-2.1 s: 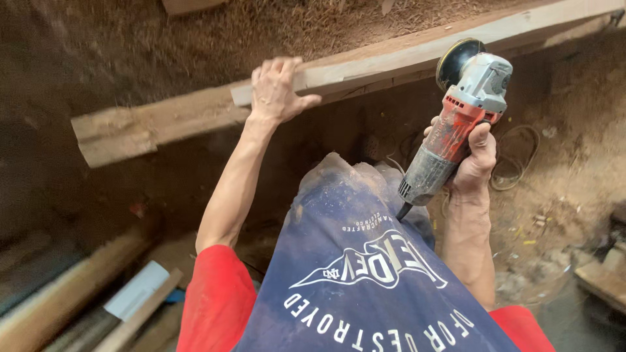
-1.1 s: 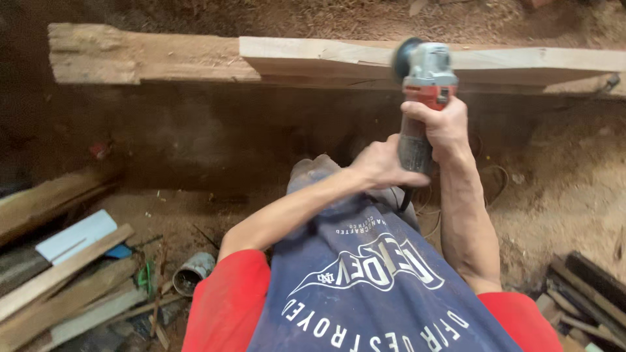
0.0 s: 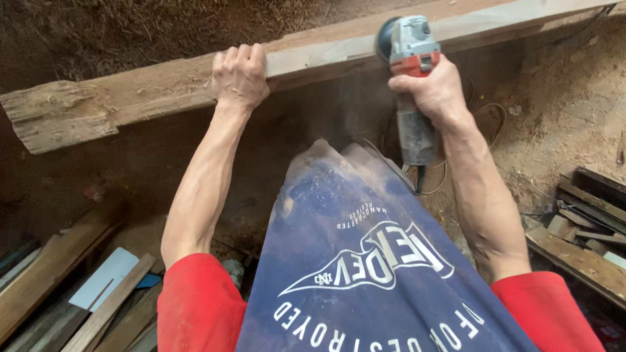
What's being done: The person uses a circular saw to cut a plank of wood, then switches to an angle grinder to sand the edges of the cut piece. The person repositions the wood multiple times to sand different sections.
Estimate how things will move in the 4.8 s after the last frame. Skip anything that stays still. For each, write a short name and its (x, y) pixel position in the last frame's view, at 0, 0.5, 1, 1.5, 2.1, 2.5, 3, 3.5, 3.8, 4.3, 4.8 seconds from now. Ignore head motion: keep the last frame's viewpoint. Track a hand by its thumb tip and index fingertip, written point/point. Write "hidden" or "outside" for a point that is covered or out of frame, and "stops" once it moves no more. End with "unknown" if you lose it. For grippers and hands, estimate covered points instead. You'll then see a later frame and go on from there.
orange and grey angle grinder: (414, 78) (390, 83) (386, 87) (387, 90) (391, 81) (372, 88) (366, 90) (355, 95) (374, 90) (380, 87) (413, 81)
left hand: (263, 72)/(256, 61) (252, 62)/(257, 59) (248, 60)/(253, 57) (248, 63)/(253, 60) stops
right hand: (391, 86)/(404, 68) (374, 87)/(389, 69) (365, 92)/(378, 72) (370, 93)/(386, 74) (367, 88)/(381, 70) (351, 94)/(362, 75) (345, 96)/(354, 78) (336, 103)/(346, 82) (355, 97)/(365, 78) (361, 92)/(377, 70) (389, 87)/(412, 65)

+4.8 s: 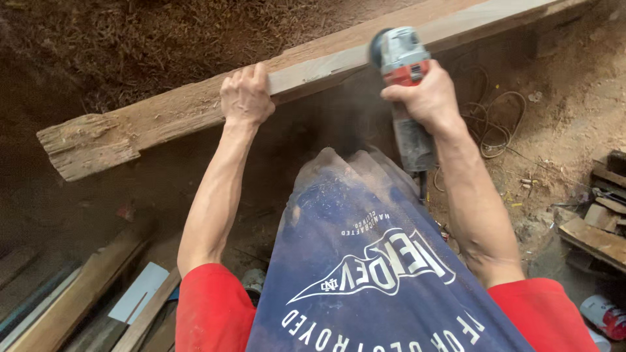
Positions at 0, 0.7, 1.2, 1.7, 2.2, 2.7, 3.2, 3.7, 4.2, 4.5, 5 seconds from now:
orange and grey angle grinder: (408, 88) (357, 105) (378, 99) (356, 101) (361, 100) (354, 106) (376, 98) (368, 106) (367, 108) (363, 109) (358, 108)
right hand: (384, 96)/(405, 73) (340, 112)/(347, 94) (358, 105)/(368, 86) (339, 107)/(347, 88) (343, 105)/(351, 88) (337, 114)/(346, 93) (356, 106)/(368, 85) (350, 112)/(363, 91) (348, 117)/(359, 96) (343, 116)/(354, 94) (337, 114)/(347, 93)

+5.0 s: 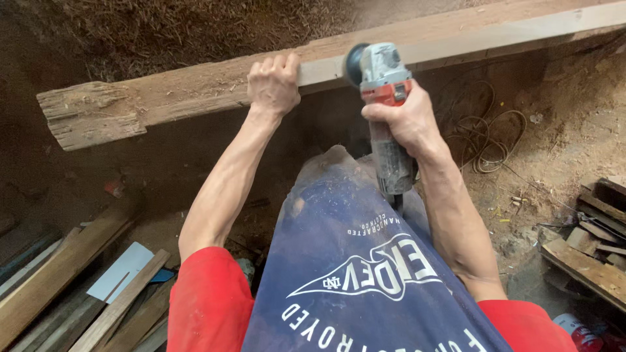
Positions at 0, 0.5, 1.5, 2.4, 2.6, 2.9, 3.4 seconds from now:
orange and grey angle grinder: (387, 106) (392, 107) (424, 102) (399, 112) (401, 113) (413, 102) (403, 111)
left hand: (282, 67)/(288, 66) (287, 73)/(292, 67) (288, 80)/(289, 70) (285, 75)/(289, 69) stops
right hand: (365, 109)/(376, 88) (370, 110)/(380, 87) (404, 104)/(427, 84) (381, 115)/(395, 92) (382, 118)/(398, 94) (392, 107)/(410, 85) (380, 117)/(395, 95)

